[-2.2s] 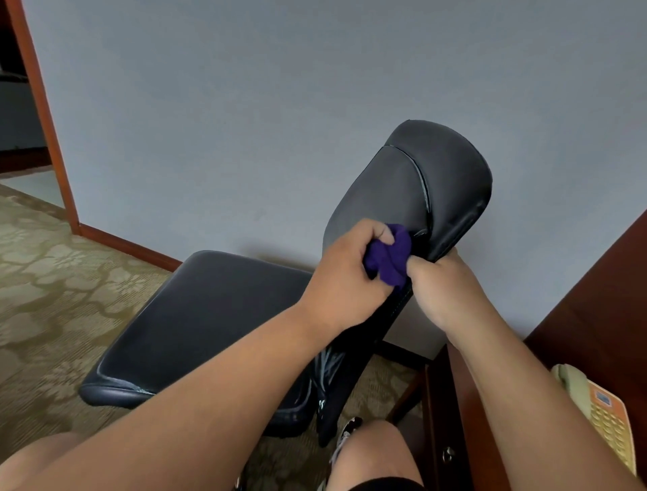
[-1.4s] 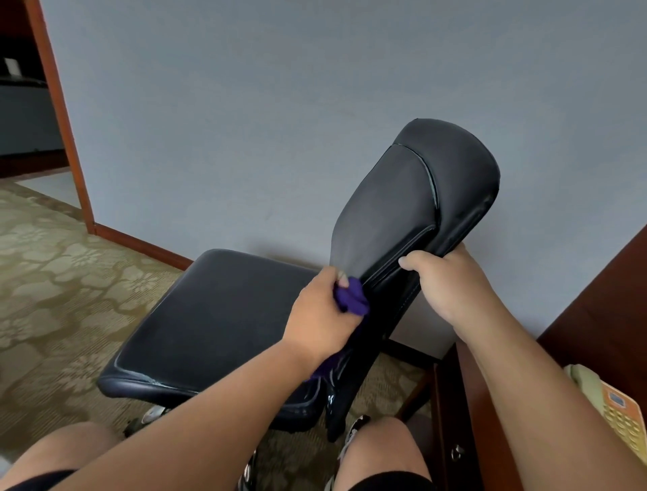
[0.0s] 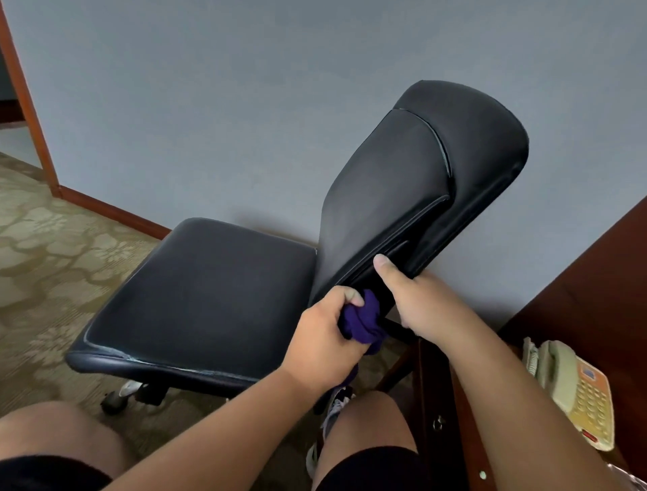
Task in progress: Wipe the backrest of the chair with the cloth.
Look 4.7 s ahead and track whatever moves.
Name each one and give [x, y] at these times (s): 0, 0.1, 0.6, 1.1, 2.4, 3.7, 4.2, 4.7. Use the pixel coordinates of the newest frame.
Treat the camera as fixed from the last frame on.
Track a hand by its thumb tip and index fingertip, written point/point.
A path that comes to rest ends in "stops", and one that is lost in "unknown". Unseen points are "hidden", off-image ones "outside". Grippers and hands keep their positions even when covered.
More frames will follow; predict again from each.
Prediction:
purple cloth: [363, 321] [355, 332] [346, 343] [342, 349] [339, 310] [356, 341] [332, 360] [360, 347]
left hand: [369, 334]/[364, 312] [357, 347]/[356, 324] [348, 353]/[348, 331] [345, 361]/[344, 339] [339, 326]/[343, 306] [356, 345]/[355, 326] [320, 370]/[333, 347] [358, 350]/[359, 323]
right hand: [379, 253]/[389, 283] [379, 252]/[394, 285] [376, 254]/[390, 278] [376, 251]/[400, 282] [376, 253]/[383, 281] [376, 252]/[383, 260] stops

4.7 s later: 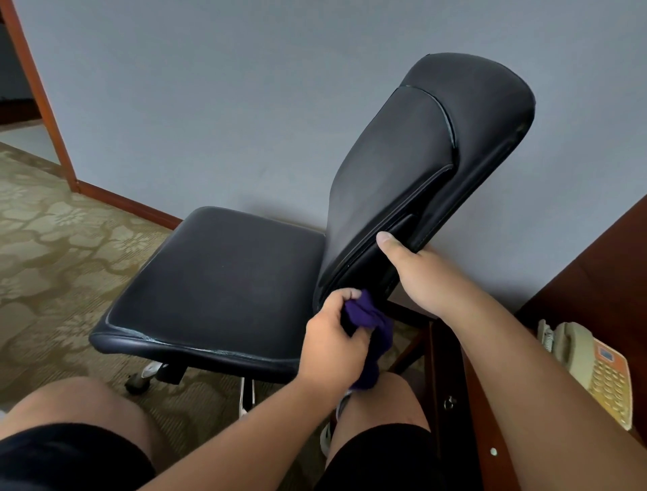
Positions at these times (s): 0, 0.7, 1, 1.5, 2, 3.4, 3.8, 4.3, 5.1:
purple cloth: [368, 324] [342, 350] [324, 272] [302, 328] [318, 302] [332, 276] [367, 226] [368, 248] [312, 327]
left hand: [366, 327]/[366, 300] [339, 335]/[328, 323] [332, 282]/[327, 266] [303, 333]/[301, 317] [325, 312]/[316, 296] [339, 289]/[327, 271] [377, 215]/[387, 184] [375, 235]/[379, 216] [315, 329]/[309, 316]
right hand: [383, 228]/[394, 239] [382, 227]/[389, 237] [382, 228]/[387, 239] [380, 228]/[386, 242] [381, 230]/[387, 251] [384, 229]/[392, 241] [384, 235]/[386, 253] [385, 236]/[383, 250] [384, 230]/[391, 248]

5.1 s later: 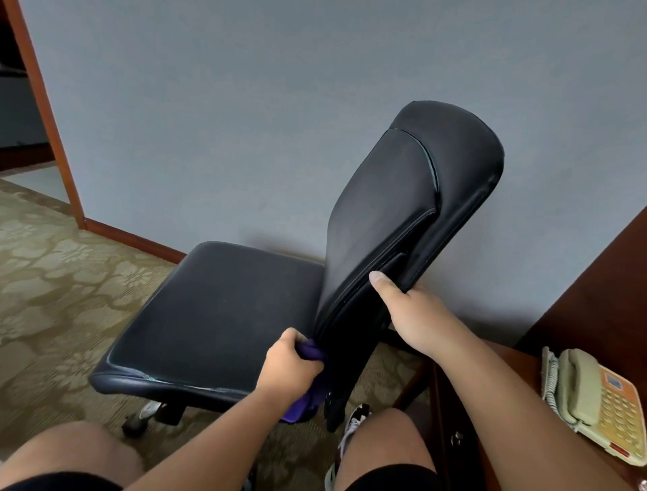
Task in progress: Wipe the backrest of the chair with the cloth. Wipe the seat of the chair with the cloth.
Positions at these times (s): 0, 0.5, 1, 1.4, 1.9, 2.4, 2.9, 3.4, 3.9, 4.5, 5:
purple cloth: [311, 362] [367, 265] [314, 329] [304, 368] [333, 378] [365, 338] [431, 251] [351, 334] [351, 324] [351, 338] [347, 369]
left hand: [315, 364]/[308, 350] [368, 280]/[380, 250] [316, 349]/[315, 324] [310, 382]/[309, 357] [341, 391]/[337, 367] [371, 346]/[370, 311] [433, 251]/[437, 217] [348, 342]/[360, 320] [356, 346]/[357, 313] [303, 335]/[309, 327] [270, 358]/[267, 328]
right hand: [376, 266]/[386, 281] [380, 275]/[385, 289] [376, 268]/[386, 270] [330, 360]/[361, 348] [346, 403]/[346, 365] [340, 395]/[339, 375] [363, 346]/[371, 346] [375, 338]/[392, 339] [356, 333]/[339, 333] [361, 338]/[362, 334] [353, 362]/[364, 365]

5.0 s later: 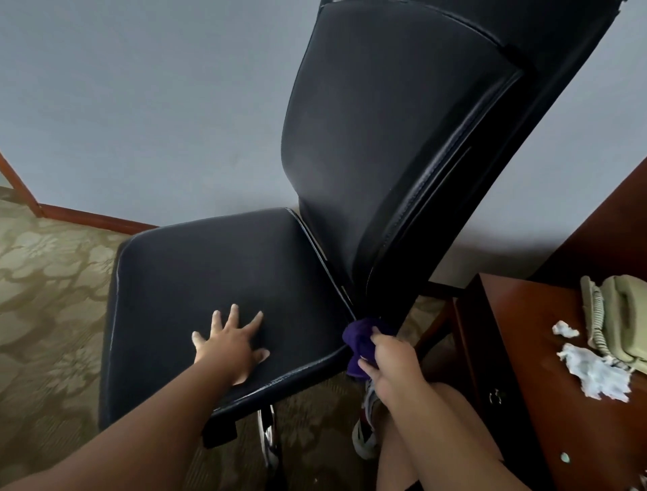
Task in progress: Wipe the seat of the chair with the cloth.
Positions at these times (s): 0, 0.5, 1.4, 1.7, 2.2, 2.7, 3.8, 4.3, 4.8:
purple cloth: [363, 341] [357, 321] [360, 315] [354, 306] [353, 296] [366, 314] [319, 282] [342, 311] [325, 285]
right hand: [369, 334]/[382, 333] [373, 325]/[376, 325] [372, 311]/[380, 317] [371, 302]/[380, 310] [363, 306]/[364, 298] [391, 313]/[398, 307] [320, 287]/[323, 270] [339, 325]/[346, 308] [328, 301]/[327, 280]

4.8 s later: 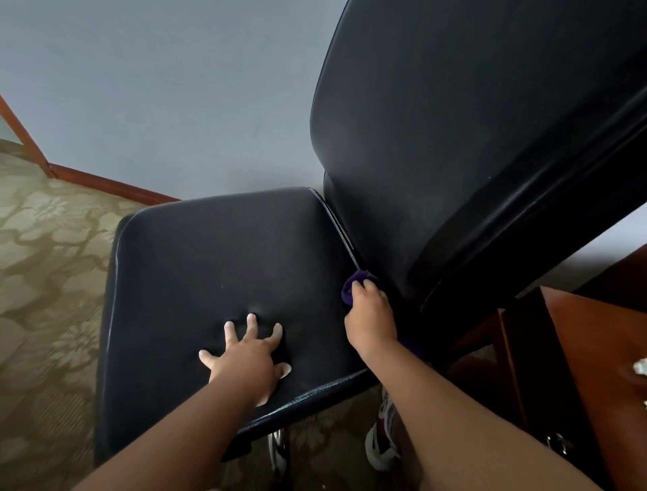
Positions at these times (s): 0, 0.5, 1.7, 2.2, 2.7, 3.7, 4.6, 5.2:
purple cloth: [355, 285] [330, 236] [354, 274] [329, 238] [369, 306] [382, 298] [336, 374] [324, 371]
left hand: [288, 360]/[281, 320] [288, 360]/[280, 320] [292, 358]/[284, 318] [292, 356]/[283, 318] [295, 355]/[283, 318] [302, 350]/[290, 317] [303, 352]/[290, 315] [290, 367]/[294, 312]
right hand: [357, 306]/[357, 280] [326, 254]/[330, 233] [343, 291]/[341, 275] [325, 255]/[330, 239] [366, 322]/[371, 294] [354, 311]/[356, 290] [340, 347]/[352, 316] [317, 362]/[321, 346]

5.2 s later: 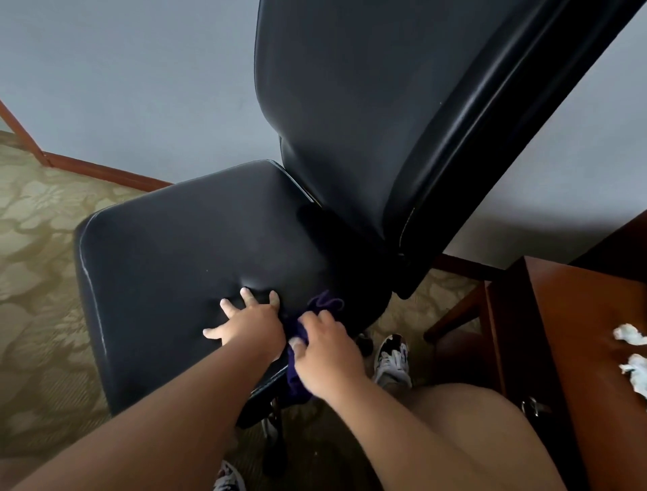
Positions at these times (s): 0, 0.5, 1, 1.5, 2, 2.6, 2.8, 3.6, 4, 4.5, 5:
purple cloth: [300, 342] [357, 306] [298, 339] [364, 286] [316, 328] [340, 312] [309, 332] [323, 324] [253, 370] [334, 308] [279, 363]
black leather office chair: [328, 194] [325, 194] [330, 196] [326, 193] [327, 198] [327, 201] [329, 201] [319, 201] [320, 197] stops
left hand: [269, 339]/[274, 287] [290, 324]/[279, 286] [285, 317]/[274, 286] [292, 312]/[278, 280] [291, 313]/[274, 279] [227, 358]/[227, 306] [220, 361]/[223, 306] [241, 365]/[237, 312] [244, 361]/[236, 308] [260, 355]/[248, 306] [254, 359]/[246, 308]
right hand: [293, 334]/[299, 318] [361, 279]/[370, 261] [299, 350]/[296, 324] [378, 290]/[374, 263] [323, 328]/[322, 302] [337, 342]/[342, 293] [302, 351]/[304, 318] [318, 314]/[334, 304] [249, 366]/[263, 328] [339, 295]/[348, 282] [283, 364]/[287, 337]

